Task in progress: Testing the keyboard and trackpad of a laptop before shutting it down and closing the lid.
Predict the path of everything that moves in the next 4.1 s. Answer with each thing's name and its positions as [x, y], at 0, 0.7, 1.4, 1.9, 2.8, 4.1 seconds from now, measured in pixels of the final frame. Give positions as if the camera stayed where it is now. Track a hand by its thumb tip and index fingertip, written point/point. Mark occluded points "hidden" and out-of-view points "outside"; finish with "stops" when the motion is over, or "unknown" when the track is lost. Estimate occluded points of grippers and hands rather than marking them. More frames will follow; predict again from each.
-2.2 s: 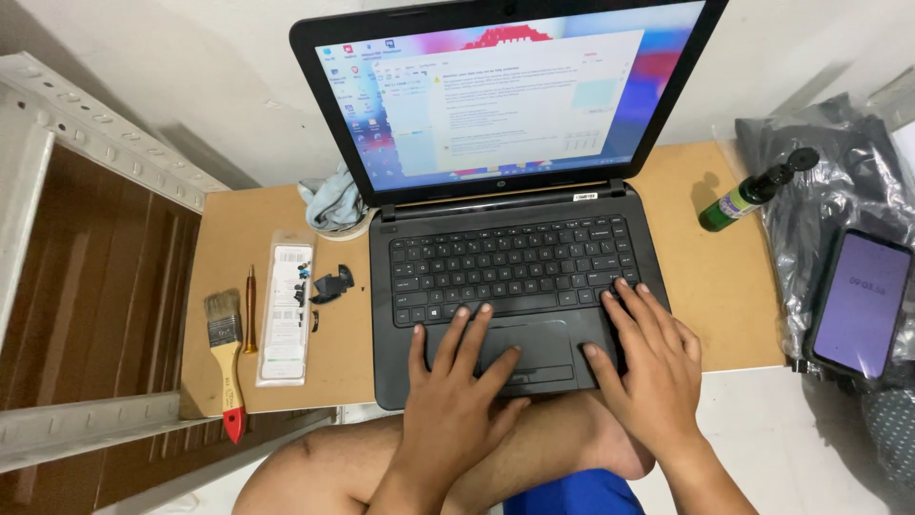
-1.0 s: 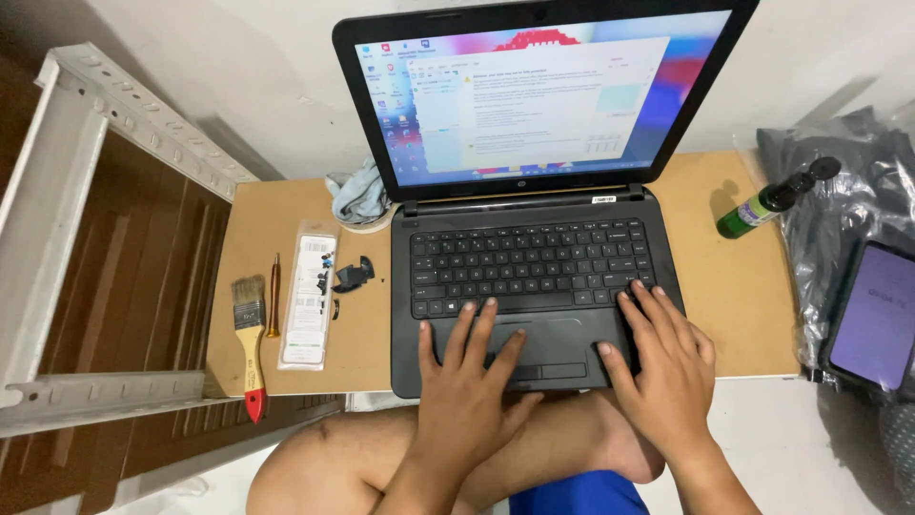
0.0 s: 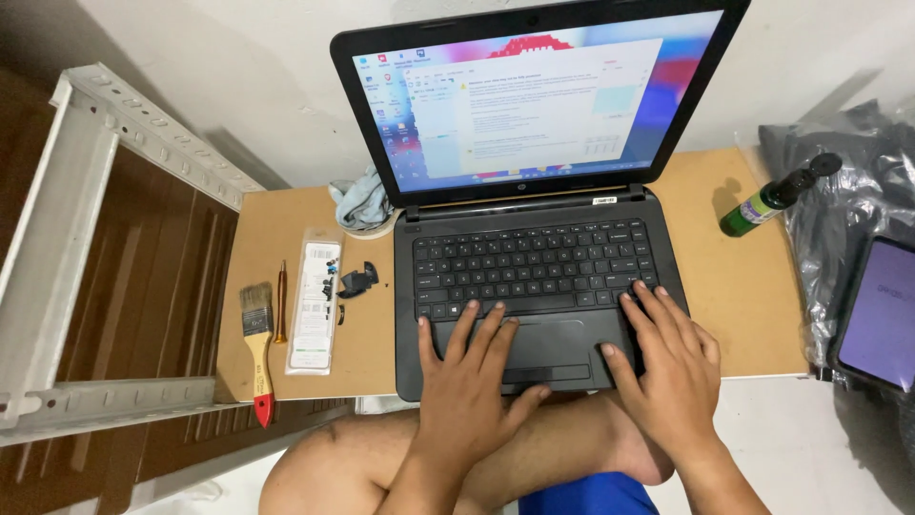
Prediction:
left hand: [549, 387]/[515, 319] [474, 322]/[430, 284] [547, 407]/[523, 348] [517, 360]/[486, 312] [470, 289]/[429, 249] [475, 287]/[430, 246]

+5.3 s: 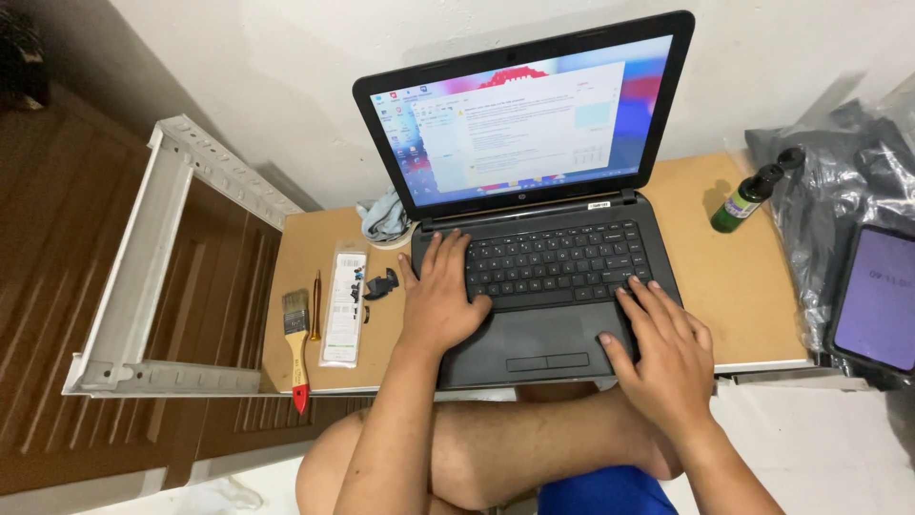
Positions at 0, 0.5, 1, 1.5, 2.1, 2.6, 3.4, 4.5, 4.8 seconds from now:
left hand: [481, 299]/[467, 238] [482, 296]/[483, 239] [464, 300]/[463, 241] [467, 302]/[462, 244] [456, 318]/[448, 260] [455, 325]/[446, 267] [474, 315]/[467, 258] stops

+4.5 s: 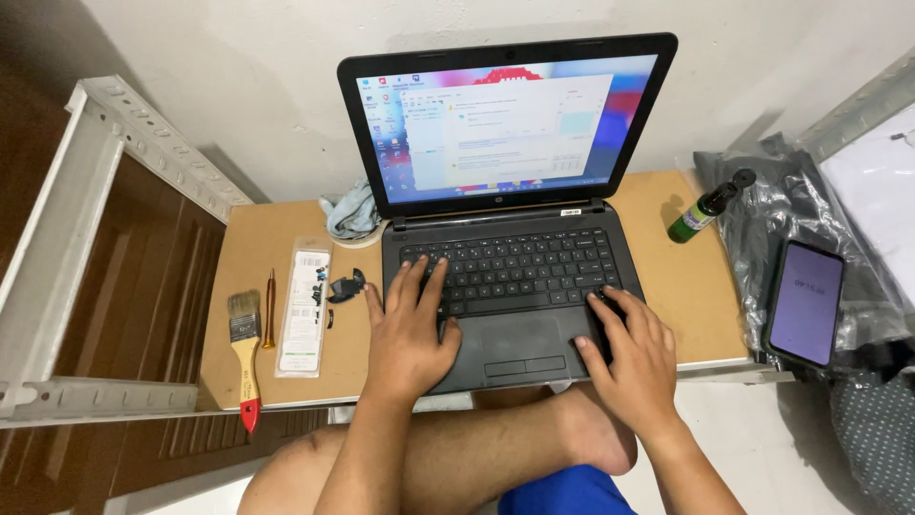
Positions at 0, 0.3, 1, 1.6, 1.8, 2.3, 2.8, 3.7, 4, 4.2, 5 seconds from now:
left hand: [449, 321]/[443, 262] [450, 324]/[443, 264] [450, 323]/[444, 262] [466, 378]/[434, 341] [463, 312]/[420, 276] [463, 273]/[416, 241] [464, 338]/[414, 298] [484, 347]/[431, 307] [492, 347]/[448, 306] [493, 346]/[454, 306] [490, 347]/[456, 308]
right hand: [580, 340]/[591, 297] [582, 340]/[592, 297] [582, 339]/[593, 297] [581, 337]/[590, 297] [581, 337]/[591, 299] [580, 337]/[590, 297] [580, 338]/[590, 298] [583, 337]/[591, 300] [582, 337]/[590, 299] [582, 339]/[590, 299] [584, 262]/[594, 224]

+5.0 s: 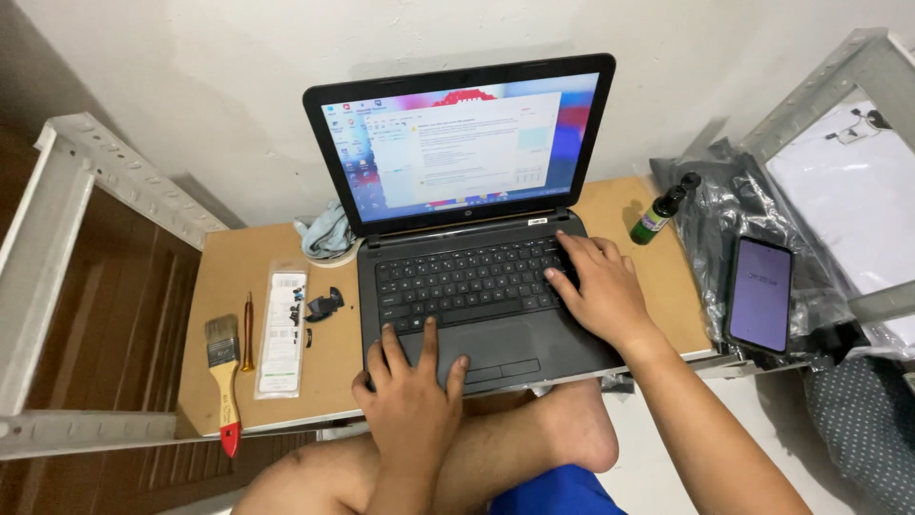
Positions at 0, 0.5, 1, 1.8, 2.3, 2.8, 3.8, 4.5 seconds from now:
right hand: [550, 271]/[558, 234] [555, 334]/[565, 290] [558, 335]/[559, 303] stops

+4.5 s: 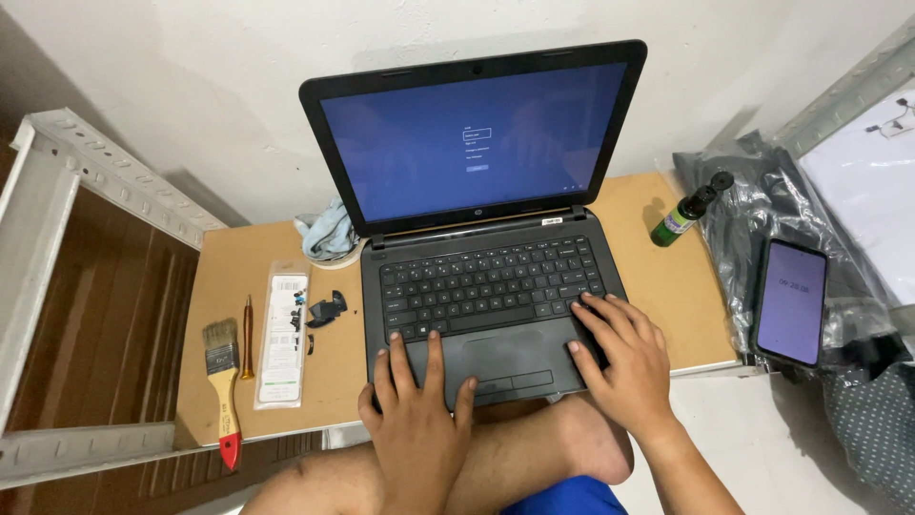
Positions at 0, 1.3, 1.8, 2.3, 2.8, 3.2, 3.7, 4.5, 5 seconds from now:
left hand: [472, 380]/[433, 335] [471, 380]/[433, 335] [472, 380]/[435, 337] [471, 382]/[434, 338] [472, 380]/[435, 335] [473, 379]/[436, 334] [472, 373]/[428, 329] [455, 311]/[405, 278] [458, 397]/[419, 354]
right hand: [574, 343]/[574, 308] [573, 344]/[575, 306] [578, 346]/[576, 312] [581, 345]/[576, 313] [580, 343]/[576, 311] [580, 341]/[577, 309] [581, 342]/[578, 310] [567, 320]/[579, 269] [581, 347]/[584, 310]

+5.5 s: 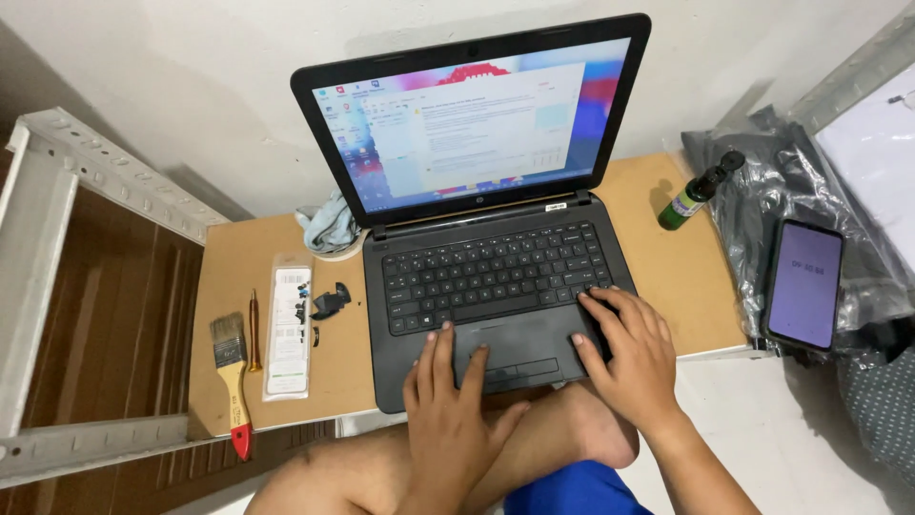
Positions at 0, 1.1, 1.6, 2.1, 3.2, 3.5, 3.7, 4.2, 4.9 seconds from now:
left hand: [526, 400]/[483, 350] [515, 393]/[501, 357] [511, 373]/[473, 334] [578, 379]/[540, 331] [520, 381]/[492, 343] [532, 385]/[502, 349] [558, 382]/[532, 342] [510, 378]/[489, 352] [546, 398]/[516, 348]

